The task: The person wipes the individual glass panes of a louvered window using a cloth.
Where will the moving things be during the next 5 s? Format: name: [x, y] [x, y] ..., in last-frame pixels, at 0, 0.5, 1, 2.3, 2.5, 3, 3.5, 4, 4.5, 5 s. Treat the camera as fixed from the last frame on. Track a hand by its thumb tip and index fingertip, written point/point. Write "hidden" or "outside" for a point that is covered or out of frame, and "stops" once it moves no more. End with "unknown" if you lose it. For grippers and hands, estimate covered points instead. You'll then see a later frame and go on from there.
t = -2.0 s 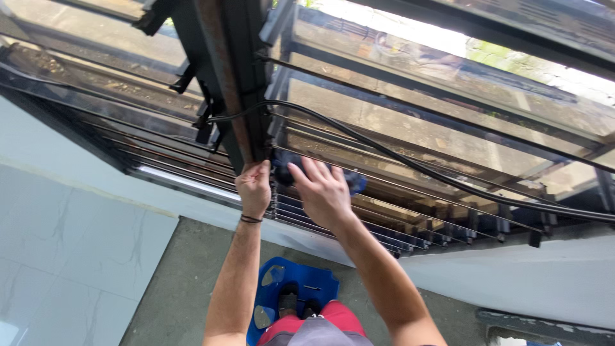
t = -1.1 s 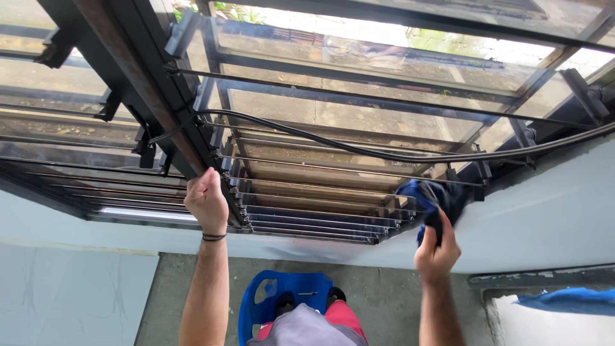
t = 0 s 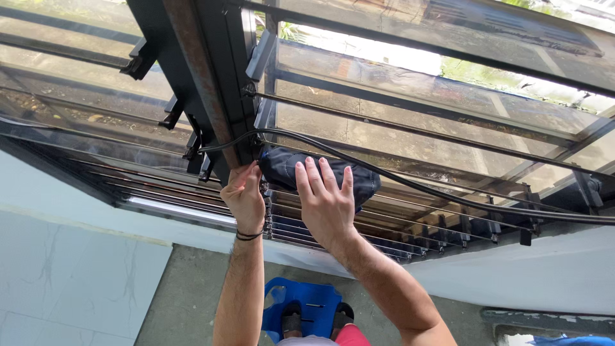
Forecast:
dark blue cloth: [317, 176] [315, 178] [340, 190] [484, 233] [402, 202] [490, 219] [312, 176] [299, 175] [479, 225] [482, 218]
left hand: [255, 169]/[258, 164] [256, 173]/[258, 167] [254, 174]/[255, 168] [236, 166]/[235, 159] [235, 169]/[234, 159] [244, 169]/[245, 166] [259, 178]/[263, 176] [261, 179]/[264, 176] [248, 180]/[251, 169] [238, 179]/[241, 167]
right hand: [305, 185]/[299, 161] [301, 199]/[319, 165] [327, 221]/[345, 178] [435, 204]/[447, 226] [373, 214]/[396, 181] [470, 213]/[481, 205] [298, 195]/[298, 163] [276, 195]/[288, 156] [433, 211]/[446, 220] [452, 209]/[454, 216]

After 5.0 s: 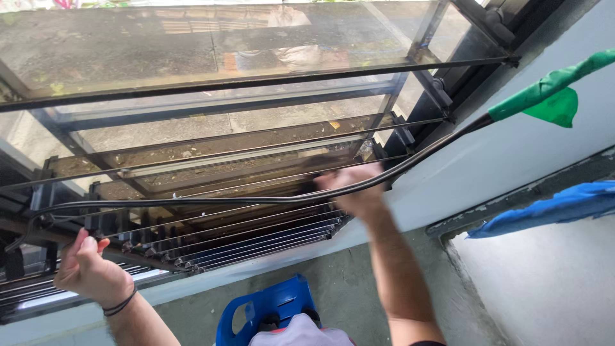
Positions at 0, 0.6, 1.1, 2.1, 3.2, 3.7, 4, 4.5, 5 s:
dark blue cloth: [341, 174] [368, 178] [281, 194] [342, 171] [160, 208] [197, 207] [367, 149] [372, 146] [241, 182]
left hand: [89, 246]/[88, 231] [94, 247]/[97, 234] [86, 248]/[85, 232] [109, 234]/[114, 227] [79, 251]/[116, 226] [98, 230]/[123, 230] [96, 233]/[110, 235] [101, 218]/[121, 219] [101, 220]/[122, 221]
right hand: [310, 179]/[319, 183] [330, 179]/[341, 177] [261, 211]/[265, 208] [311, 176]/[324, 171] [161, 245]/[139, 212] [200, 245]/[174, 212] [355, 173]/[354, 146] [358, 179]/[359, 139] [220, 226]/[207, 178]

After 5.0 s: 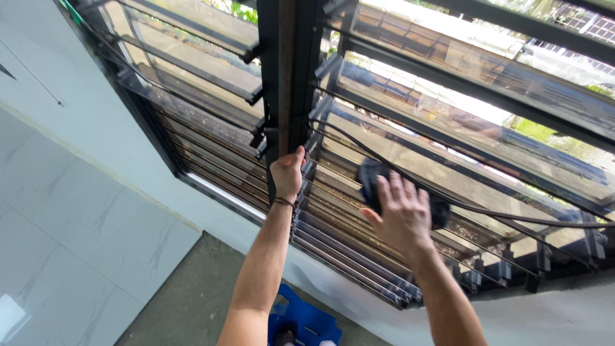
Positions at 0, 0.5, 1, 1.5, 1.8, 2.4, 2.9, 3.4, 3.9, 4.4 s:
dark blue cloth: [402, 195] [424, 220] [383, 214] [393, 222] [417, 238] [427, 249] [476, 278] [393, 224] [351, 196] [320, 176]
left hand: [299, 148]/[303, 158] [293, 162]/[293, 165] [281, 162]/[291, 172] [291, 162]/[291, 161] [290, 162]/[290, 162] [284, 161]/[286, 164] [284, 161]/[285, 165] [285, 160]/[286, 160] [292, 164]/[295, 166] [293, 168]/[296, 169]
right hand: [363, 209]/[383, 175] [397, 237]/[411, 208] [354, 208]/[366, 193] [374, 219]/[385, 212] [395, 225]/[400, 238] [404, 240]/[420, 235] [442, 246]/[452, 249] [382, 225]/[385, 216] [331, 211]/[338, 182] [298, 186]/[305, 158]

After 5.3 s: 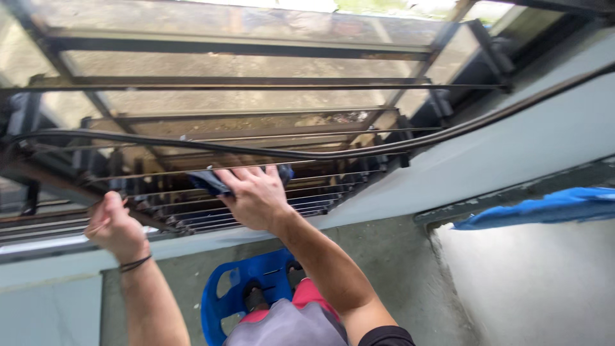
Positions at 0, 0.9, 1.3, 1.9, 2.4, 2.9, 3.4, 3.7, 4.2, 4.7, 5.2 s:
dark blue cloth: [240, 179] [239, 173] [165, 185] [363, 166] [211, 176] [245, 177] [167, 187] [179, 183] [340, 175] [281, 176] [375, 167]
left hand: [110, 196]/[121, 195] [129, 194]/[138, 195] [110, 205]/[143, 192] [103, 202]/[131, 184] [104, 202]/[133, 186] [103, 214]/[137, 189] [108, 211]/[144, 191] [102, 211]/[140, 191] [96, 218]/[133, 192] [93, 220]/[129, 189] [126, 212]/[137, 200]
right hand: [221, 198]/[218, 167] [208, 189]/[212, 171] [152, 215]/[132, 184] [331, 157]/[345, 155] [190, 188]/[200, 180] [219, 190]/[221, 170] [125, 199]/[128, 170] [139, 193]/[153, 185] [307, 167]/[317, 181] [265, 193]/[260, 171] [363, 192]/[363, 171]

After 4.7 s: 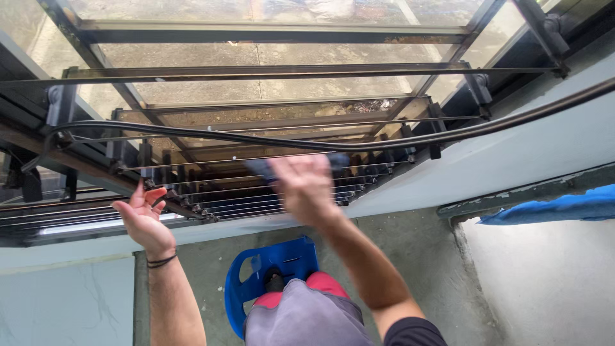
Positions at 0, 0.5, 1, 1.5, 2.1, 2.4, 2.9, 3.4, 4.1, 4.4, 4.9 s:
dark blue cloth: [296, 166] [393, 158] [329, 174] [208, 190] [200, 187] [365, 177] [244, 183] [353, 176] [384, 172] [382, 173] [359, 175]
left hand: [114, 206]/[147, 177] [145, 200]/[154, 189] [168, 193]/[173, 198] [171, 196]/[176, 189] [156, 193]/[174, 196] [161, 192]/[164, 190] [158, 191]/[159, 188] [157, 192]/[155, 187] stops
right hand: [280, 183]/[276, 161] [380, 185]/[380, 162] [307, 185]/[311, 164] [195, 210]/[183, 186] [175, 201]/[169, 177] [332, 162]/[335, 167] [221, 192]/[224, 177] [315, 166]/[321, 164] [349, 161]/[358, 157] [347, 158]/[354, 154] [326, 165]/[329, 174]

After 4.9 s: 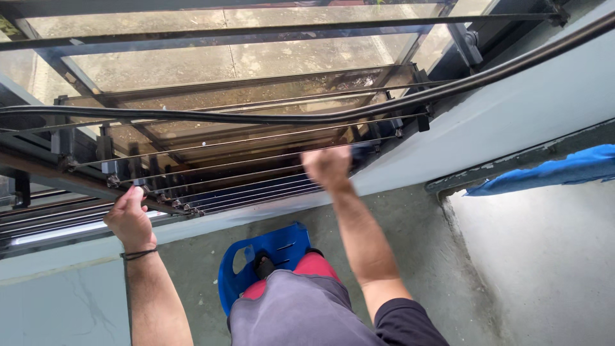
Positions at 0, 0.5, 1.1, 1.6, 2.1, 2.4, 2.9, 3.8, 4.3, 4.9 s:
dark blue cloth: [346, 159] [370, 152] [356, 153] [347, 151] [344, 152] [269, 172] [357, 146] [298, 165] [216, 180] [356, 150]
left hand: [139, 189]/[137, 184] [139, 192]/[138, 185] [137, 191]/[137, 185] [131, 194]/[131, 187] [127, 195]/[127, 189] [123, 196]/[124, 190] [126, 197]/[128, 192] [129, 194]/[131, 188] [132, 194]/[134, 186] [141, 195]/[140, 189]
right hand: [311, 151]/[316, 160] [334, 141]/[342, 123] [349, 166]/[351, 146] [328, 141]/[338, 122] [328, 160]/[336, 141] [269, 187]/[266, 164] [335, 147]/[349, 121] [317, 174]/[305, 157] [233, 190]/[209, 170] [332, 150]/[336, 146]

